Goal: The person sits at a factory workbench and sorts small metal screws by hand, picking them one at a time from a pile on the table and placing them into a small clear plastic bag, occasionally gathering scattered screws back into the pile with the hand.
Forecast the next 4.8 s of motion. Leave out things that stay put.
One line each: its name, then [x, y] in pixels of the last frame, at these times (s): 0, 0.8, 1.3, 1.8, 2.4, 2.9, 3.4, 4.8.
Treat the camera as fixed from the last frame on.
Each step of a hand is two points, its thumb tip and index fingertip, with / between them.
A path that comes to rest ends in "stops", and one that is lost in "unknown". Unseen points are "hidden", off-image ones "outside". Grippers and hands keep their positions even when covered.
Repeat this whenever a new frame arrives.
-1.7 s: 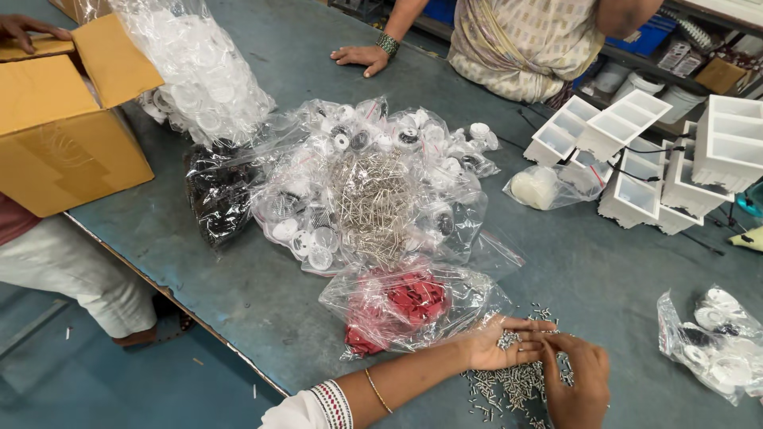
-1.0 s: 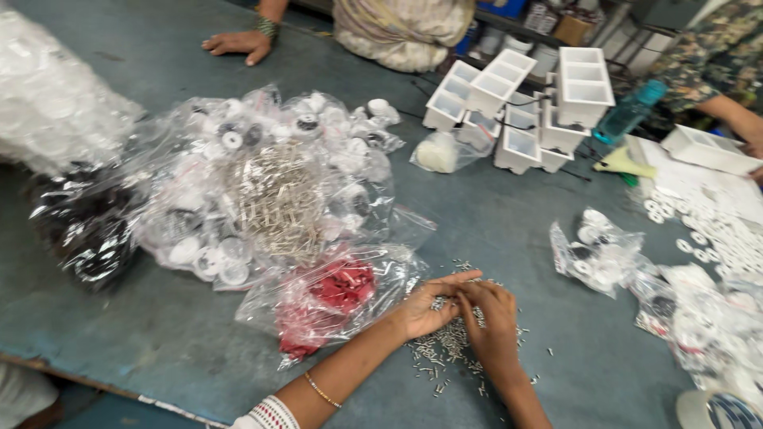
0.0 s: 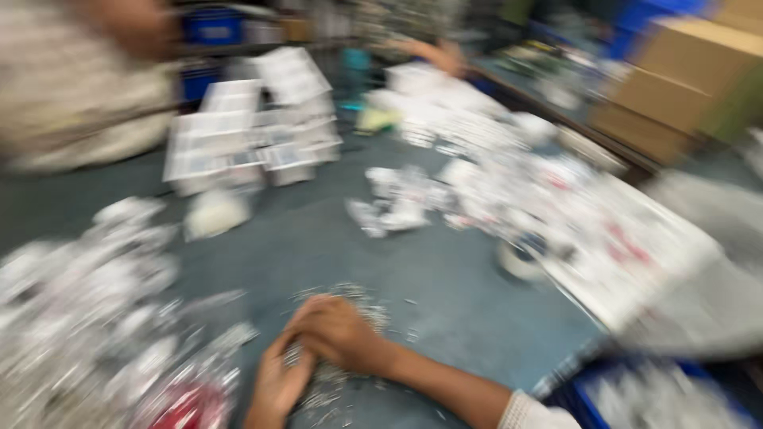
handful of small metal screws: [292, 354] hidden hidden hidden hidden hidden hidden [279, 344]
left hand: [294, 326]/[309, 306] [286, 301]/[297, 295] [281, 294]/[291, 288] [283, 293]/[293, 289] [280, 289]/[291, 284] [261, 313]/[294, 298] [254, 318]/[309, 287] [253, 314]/[263, 338]
right hand: [305, 341]/[295, 327] [299, 329]/[287, 315] [292, 326]/[282, 310] [290, 341]/[285, 329] [294, 360]/[276, 342] [285, 393]/[263, 339] [293, 391]/[273, 335] [361, 342]/[359, 341]

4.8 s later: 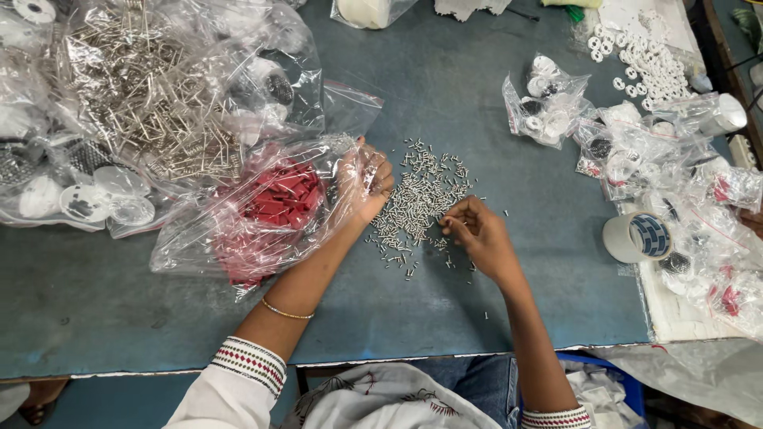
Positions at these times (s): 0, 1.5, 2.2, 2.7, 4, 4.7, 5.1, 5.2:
right hand: [448, 221]/[446, 219] [414, 210]/[410, 205] [426, 221]/[414, 220] [585, 420]/outside [478, 200]/[475, 199] [478, 210]/[476, 206] [495, 209]/[489, 208] [518, 216]/[513, 216]

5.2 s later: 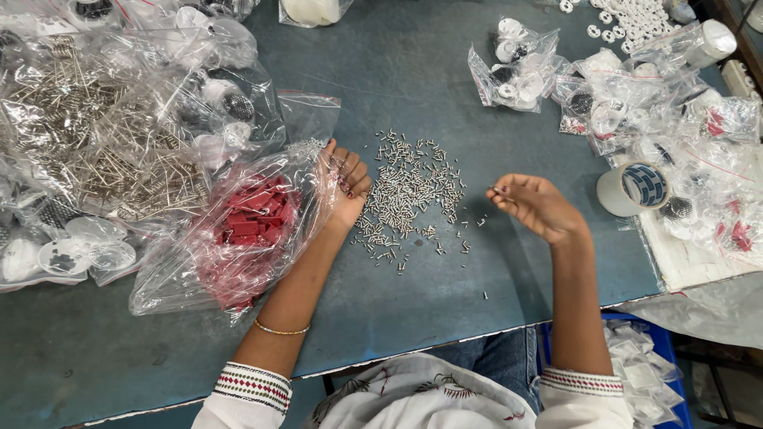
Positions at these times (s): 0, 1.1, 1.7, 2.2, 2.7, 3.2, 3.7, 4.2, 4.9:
handful of small metal screws: [343, 176] [346, 179] [347, 178] [405, 198] [396, 171] [372, 165] [365, 170] [356, 174] [349, 173]
left hand: [334, 140]/[333, 172] [337, 141]/[335, 174] [336, 141]/[335, 173] [407, 167]/[425, 171] [394, 135]/[398, 153] [366, 122]/[363, 152] [362, 131]/[358, 162] [352, 135]/[349, 166] [333, 134]/[342, 165]
right hand: [503, 188]/[498, 189] [464, 235]/[453, 230] [463, 230]/[459, 226] [419, 181]/[414, 172] [450, 198]/[444, 168] [454, 200]/[480, 173] [416, 190]/[436, 150] [477, 193]/[507, 164] [421, 145]/[417, 128]

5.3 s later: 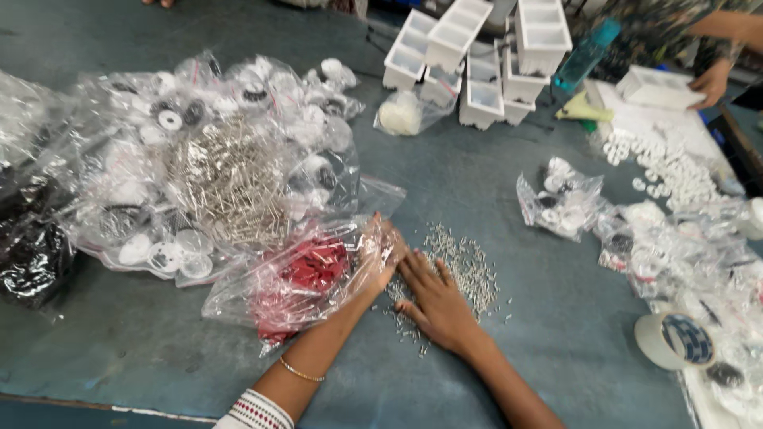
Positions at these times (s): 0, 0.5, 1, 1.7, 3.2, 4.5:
pile of small metal screws: [451, 276] [449, 283] [438, 292] stops
handful of small metal screws: [381, 248] [383, 253] [386, 254] [387, 252] [392, 253] [397, 252]
left hand: [377, 213]/[378, 236] [379, 218]/[377, 243] [383, 220]/[380, 245] [386, 220]/[383, 246] [391, 222]/[386, 248] [393, 219]/[392, 244]
right hand: [397, 302]/[402, 256] [397, 307]/[406, 258] [473, 260]/[472, 253] [468, 265]/[465, 258] [466, 258]/[462, 259] [448, 243]/[446, 244]

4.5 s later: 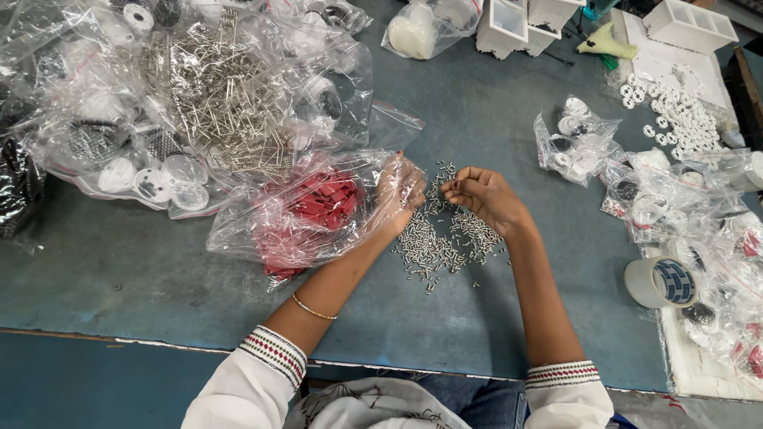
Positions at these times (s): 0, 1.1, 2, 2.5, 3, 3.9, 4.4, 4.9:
right hand: [459, 181]/[457, 182] [458, 197]/[454, 196] [437, 205]/[439, 199] [442, 193]/[443, 195] [431, 199]/[432, 191] [440, 215]/[441, 213] [436, 232]/[438, 229] [467, 226]/[462, 223]

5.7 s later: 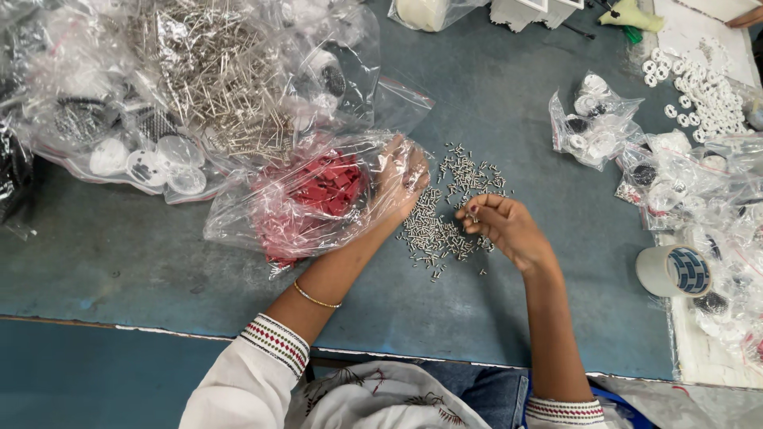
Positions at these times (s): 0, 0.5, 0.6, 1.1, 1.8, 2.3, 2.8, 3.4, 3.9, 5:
handful of small metal screws: [407, 170] [403, 174] [403, 174] [399, 175] [403, 175] [408, 180] [404, 177] [402, 175] [396, 175] [365, 169]
left hand: [400, 137]/[402, 157] [398, 136]/[396, 160] [397, 134]/[394, 162] [396, 135]/[391, 162] [410, 149]/[422, 157] [412, 148]/[413, 160] [404, 143]/[397, 169] [405, 144]/[397, 167] [401, 144]/[392, 162] [379, 137]/[364, 155]
right hand: [475, 206]/[466, 210] [445, 217]/[443, 214] [445, 210]/[442, 209] [434, 219]/[432, 212] [464, 176]/[466, 171] [472, 204]/[466, 194] [456, 232]/[456, 226] [458, 231]/[456, 224] [453, 226]/[452, 216] [440, 218]/[446, 210]

